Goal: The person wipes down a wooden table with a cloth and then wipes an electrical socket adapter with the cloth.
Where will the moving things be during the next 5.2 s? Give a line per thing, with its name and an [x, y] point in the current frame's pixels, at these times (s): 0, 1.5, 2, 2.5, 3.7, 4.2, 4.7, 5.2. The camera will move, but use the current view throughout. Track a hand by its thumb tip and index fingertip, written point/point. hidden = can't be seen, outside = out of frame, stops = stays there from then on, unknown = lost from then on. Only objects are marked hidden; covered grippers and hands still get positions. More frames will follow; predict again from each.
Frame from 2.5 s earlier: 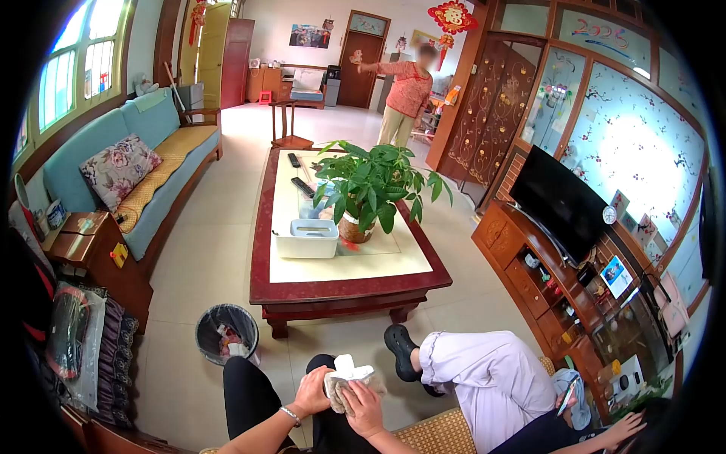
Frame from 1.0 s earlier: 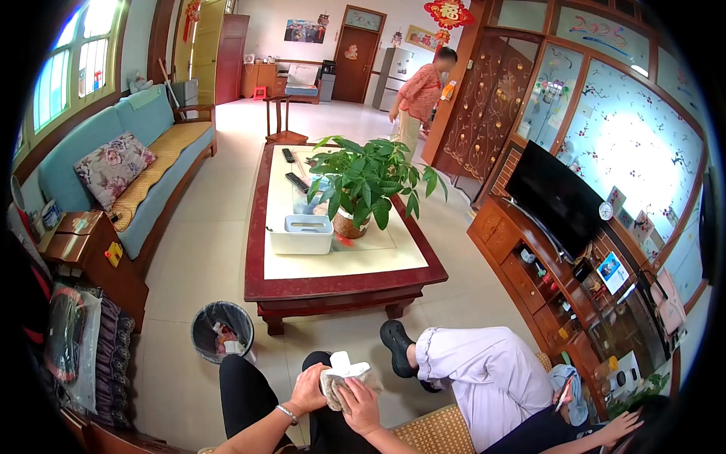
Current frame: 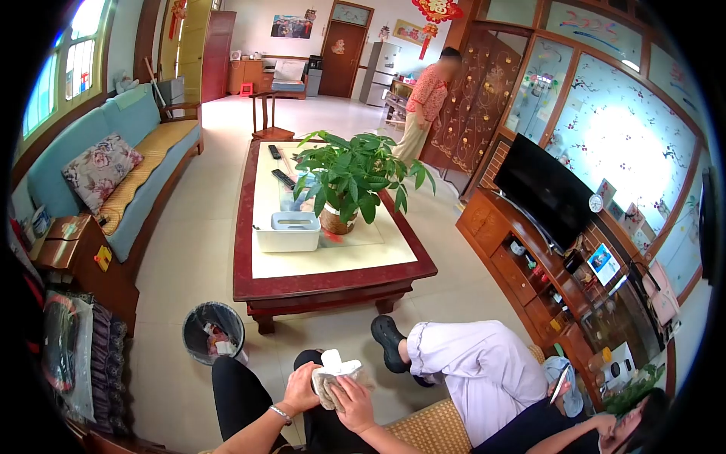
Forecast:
beige cloth: [327, 388] [328, 389] hidden hidden [375, 363] [319, 371] [315, 370] [312, 372]

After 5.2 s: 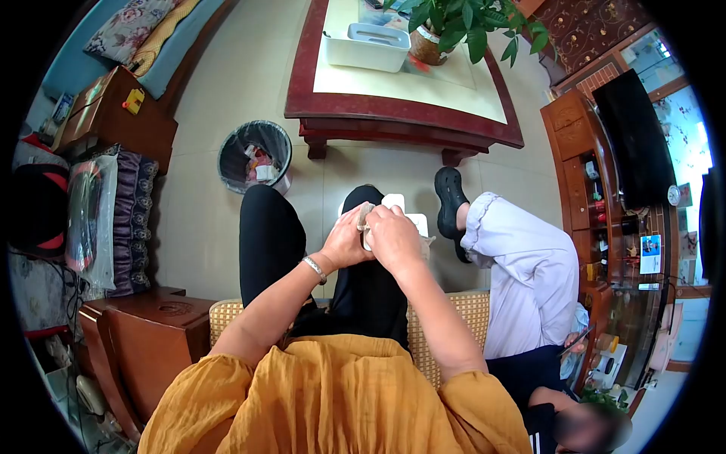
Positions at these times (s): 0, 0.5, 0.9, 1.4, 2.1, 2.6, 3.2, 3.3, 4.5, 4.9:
white socket adapter: [399, 217] [395, 227] [389, 229] [393, 227] [392, 230] [391, 229] [393, 226] [392, 226] stops
beige cloth: [366, 219] [362, 251] [409, 255] [431, 264] [410, 262] [402, 237] [384, 238] [397, 245] [407, 256] [384, 225]
right hand: [373, 229]/[373, 224] [378, 266]/[374, 257] [406, 237]/[409, 228] [387, 245]/[387, 231] [414, 244]/[409, 230] [398, 247]/[397, 233] [388, 252]/[385, 240] [396, 252]/[393, 241] [409, 230]/[408, 222] [383, 232]/[384, 224]

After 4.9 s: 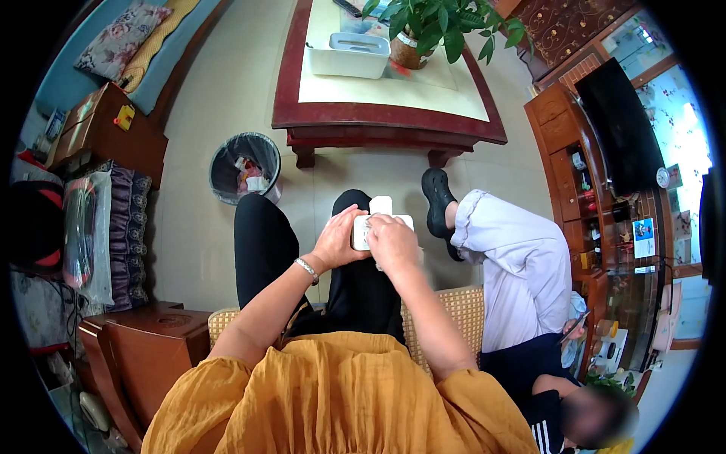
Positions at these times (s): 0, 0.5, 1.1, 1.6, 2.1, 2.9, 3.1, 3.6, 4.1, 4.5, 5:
white socket adapter: [378, 224] [384, 237] [374, 235] [370, 238] [366, 238] [382, 233] [380, 233] [391, 229] [350, 190] [130, 301] [98, 391]
beige cloth: [373, 226] [388, 207] [367, 199] [368, 199] [372, 216] [415, 222] [409, 220] [354, 252] [371, 269] [336, 267] [312, 264]
left hand: [369, 252]/[365, 212] [370, 255]/[362, 213] [372, 253]/[362, 209] [373, 254]/[362, 211] [369, 255]/[361, 215] [372, 254]/[366, 215] [371, 255]/[366, 215] [358, 241]/[363, 223] [349, 222]/[325, 183] [175, 292]/[142, 286] [136, 374]/[128, 383]
right hand: [372, 232]/[373, 225] [393, 181]/[401, 165] [360, 203]/[375, 185] [362, 202]/[375, 188] [366, 228]/[380, 213] [403, 230]/[416, 222] [394, 231]/[406, 220] [340, 247]/[350, 229] [400, 245]/[382, 239] [350, 232]/[328, 234] [315, 232]/[299, 235]

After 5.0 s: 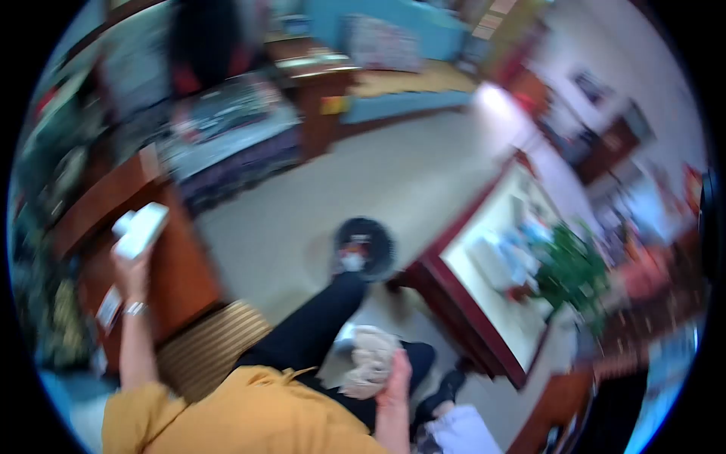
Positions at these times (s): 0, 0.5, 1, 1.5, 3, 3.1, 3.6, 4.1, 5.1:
white socket adapter: [140, 229] [174, 248] stops
beige cloth: [370, 362] [373, 368] [375, 371] [379, 359] [183, 245] stops
left hand: [148, 241]/[132, 232] [150, 230]/[134, 219] [153, 232]/[132, 217] [216, 248]/[211, 231] [192, 250]/[183, 243] [194, 250]/[186, 243] [192, 249]/[183, 245] stops
right hand: [395, 349]/[381, 339] [399, 355]/[384, 347] [401, 360]/[387, 351] [404, 349]/[392, 338] [406, 347]/[411, 343] stops

